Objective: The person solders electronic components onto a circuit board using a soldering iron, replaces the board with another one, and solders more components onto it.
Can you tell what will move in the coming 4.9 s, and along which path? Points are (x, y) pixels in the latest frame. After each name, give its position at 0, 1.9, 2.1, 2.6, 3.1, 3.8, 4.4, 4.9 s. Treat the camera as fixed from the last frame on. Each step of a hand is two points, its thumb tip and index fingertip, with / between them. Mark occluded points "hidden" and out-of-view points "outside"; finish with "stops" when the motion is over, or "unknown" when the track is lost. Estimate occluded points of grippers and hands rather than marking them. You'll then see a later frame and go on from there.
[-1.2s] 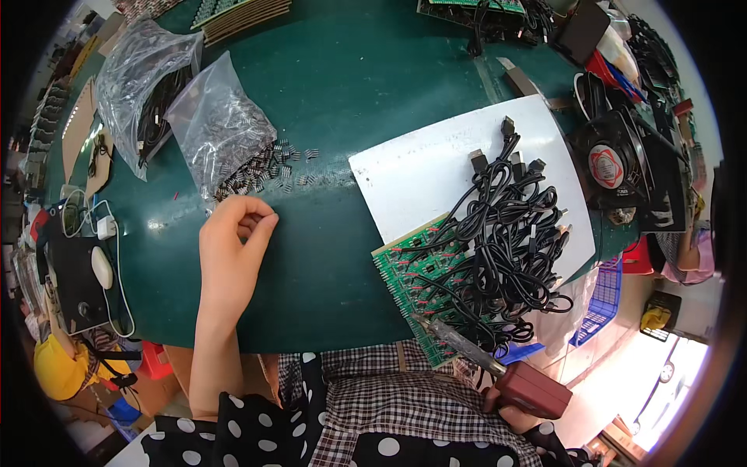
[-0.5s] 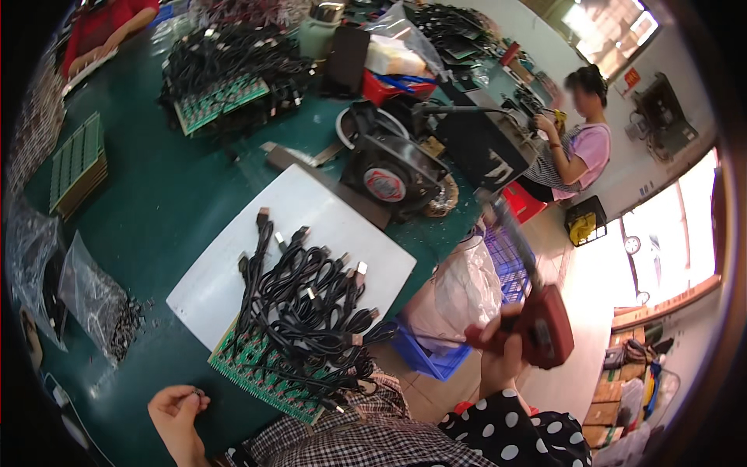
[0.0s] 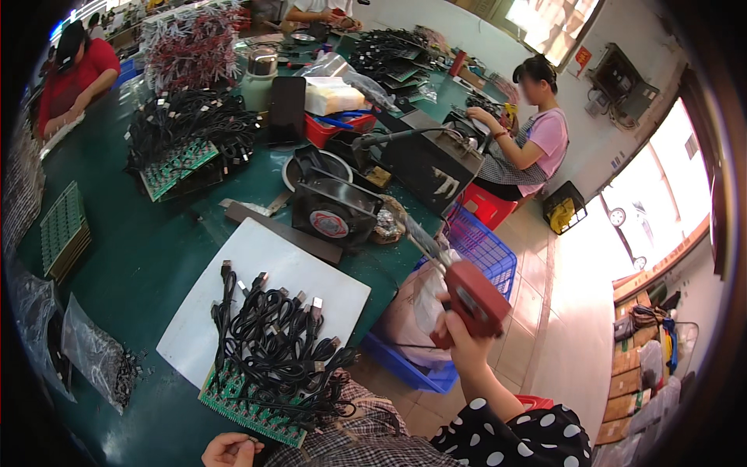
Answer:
red soldering gun: (474, 297) (420, 406) (416, 406) (434, 405) (445, 404) (438, 403) (430, 404) (417, 409)
small black electronic component: (253, 440) (262, 426) (262, 426) (262, 426) (262, 426) (263, 425) hidden hidden
left hand: (249, 443)/(245, 436) (262, 430)/(244, 420) (263, 430)/(245, 420) (264, 429)/(244, 418) (262, 429)/(244, 419) (265, 428)/(247, 419) (255, 431)/(238, 419) (151, 385)/(146, 379)
right hand: (446, 316)/(447, 296) (410, 448)/(397, 429) (408, 446)/(396, 426) (419, 446)/(404, 406) (429, 445)/(415, 408) (423, 446)/(406, 412) (414, 445)/(391, 421) (401, 444)/(383, 423)

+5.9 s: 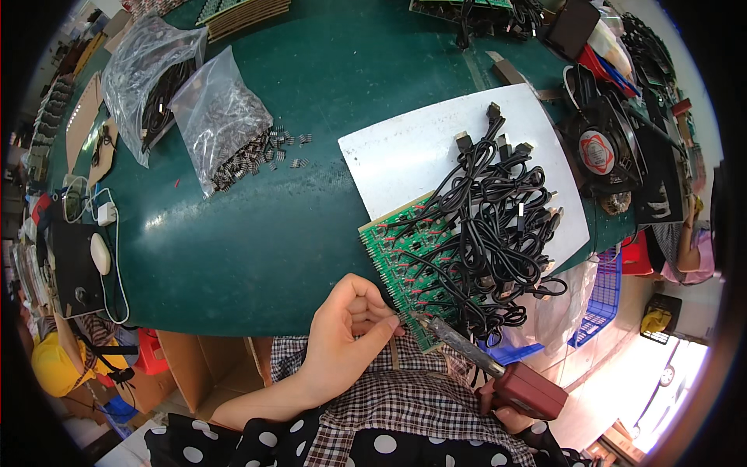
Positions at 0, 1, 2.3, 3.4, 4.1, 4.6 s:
small black electronic component: hidden hidden (298, 162) (407, 326) stops
left hand: (392, 320)/(379, 304) (396, 318)/(382, 305) (293, 172)/(291, 154) (399, 330)/(383, 316) stops
right hand: (485, 413)/(486, 391) (471, 417)/(490, 380) (493, 411)/(491, 380) (484, 418)/(492, 386) (482, 418)/(502, 374) (479, 421)/(496, 377)

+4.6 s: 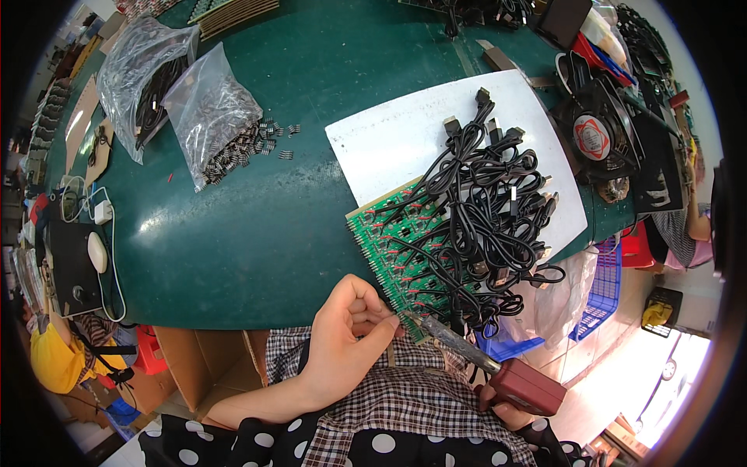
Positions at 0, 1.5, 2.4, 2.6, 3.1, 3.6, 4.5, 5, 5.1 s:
small black electronic component: hidden (295, 153) (282, 167) (285, 183) (403, 326) stops
left hand: (392, 320)/(375, 308) (294, 186)/(284, 158) (274, 169)/(274, 159) (275, 191)/(276, 185) (397, 330)/(393, 315) (396, 329)/(391, 316) (399, 327)/(390, 322) stops
right hand: (478, 417)/(495, 371) (489, 412)/(498, 379) (491, 413)/(492, 378) (491, 408)/(490, 378) (493, 415)/(492, 384) (487, 415)/(494, 380) (478, 418)/(498, 375) stops

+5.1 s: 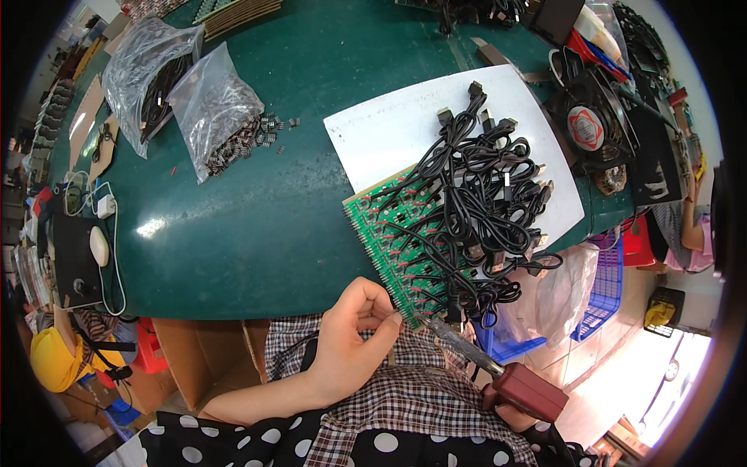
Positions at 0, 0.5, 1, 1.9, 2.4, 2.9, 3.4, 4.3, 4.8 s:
red soldering gun: (525, 390) (534, 393) (637, 265) (538, 384) (541, 386) (534, 386) (536, 392) (524, 395) (524, 399)
small black electronic component: hidden hidden hidden (279, 206) (285, 217) (365, 308) (412, 328) stops
left hand: (398, 316)/(386, 310) (280, 163)/(275, 128) (253, 160)/(253, 154) (272, 209)/(275, 200) (280, 223)/(280, 214) (359, 313)/(361, 287) (406, 332)/(391, 298) (403, 329)/(388, 306) (404, 329)/(388, 307)
right hand: (483, 416)/(503, 374) (498, 408)/(497, 393) (621, 268)/(630, 257) (513, 415)/(507, 379) (509, 416)/(504, 378) (509, 414)/(506, 375) (498, 420)/(496, 394) (478, 419)/(500, 383) (480, 422)/(500, 386)

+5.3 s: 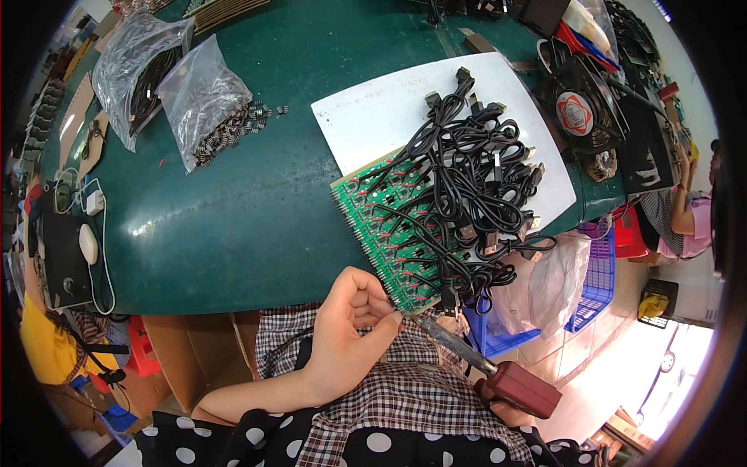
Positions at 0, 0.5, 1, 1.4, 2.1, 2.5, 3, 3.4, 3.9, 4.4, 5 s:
red soldering gun: (521, 388) (527, 389) (543, 375) (540, 375) (543, 380) (575, 365) (634, 261) (655, 290) (451, 119) (466, 113) (602, 188)
green circuit board with black cables: (385, 232) (385, 232) (386, 238) (388, 237) (388, 241) (398, 234) (398, 234) (385, 230) (376, 239) (364, 244) (311, 241)
left hand: (393, 317)/(377, 297) (369, 283)/(353, 258) (370, 267)/(356, 235) (372, 269)/(358, 236) (372, 270)/(358, 238) (349, 252)/(334, 213) (224, 165)/(203, 129) (369, 240)/(325, 169) (378, 265)/(331, 194) (350, 243)/(317, 189) (271, 243)/(274, 195)
right hand: (475, 414)/(499, 373) (481, 415)/(494, 390) (513, 410)/(503, 369) (516, 406)/(498, 370) (513, 410)/(499, 378) (553, 398)/(540, 356) (612, 273)/(615, 262) (635, 303)/(647, 270) (457, 143)/(416, 111) (493, 129)/(421, 99) (623, 206)/(575, 152)

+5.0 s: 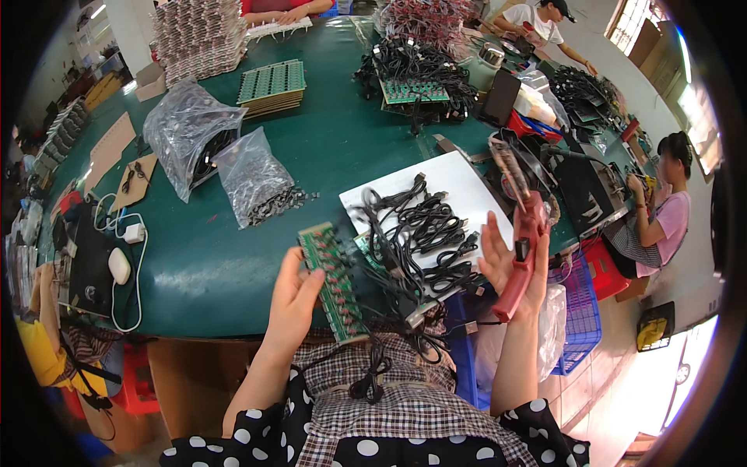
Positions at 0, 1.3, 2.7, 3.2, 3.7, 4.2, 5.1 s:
red soldering gun: (529, 228) (513, 284) (482, 328) (478, 324) (482, 332) (487, 339) (480, 337)
green circuit board with black cables: (334, 284) (411, 92) stops
small black electronic component: hidden (319, 263) (363, 257) (363, 257) (362, 256) hidden hidden
left hand: (320, 271)/(321, 245) (313, 265)/(314, 256) (359, 262)/(352, 240) stops
right hand: (546, 234)/(507, 210) (514, 301)/(489, 290) (447, 358)/(448, 340) (448, 350)/(447, 332) (447, 361)/(447, 342) (450, 370)/(456, 333) (448, 371)/(458, 325)

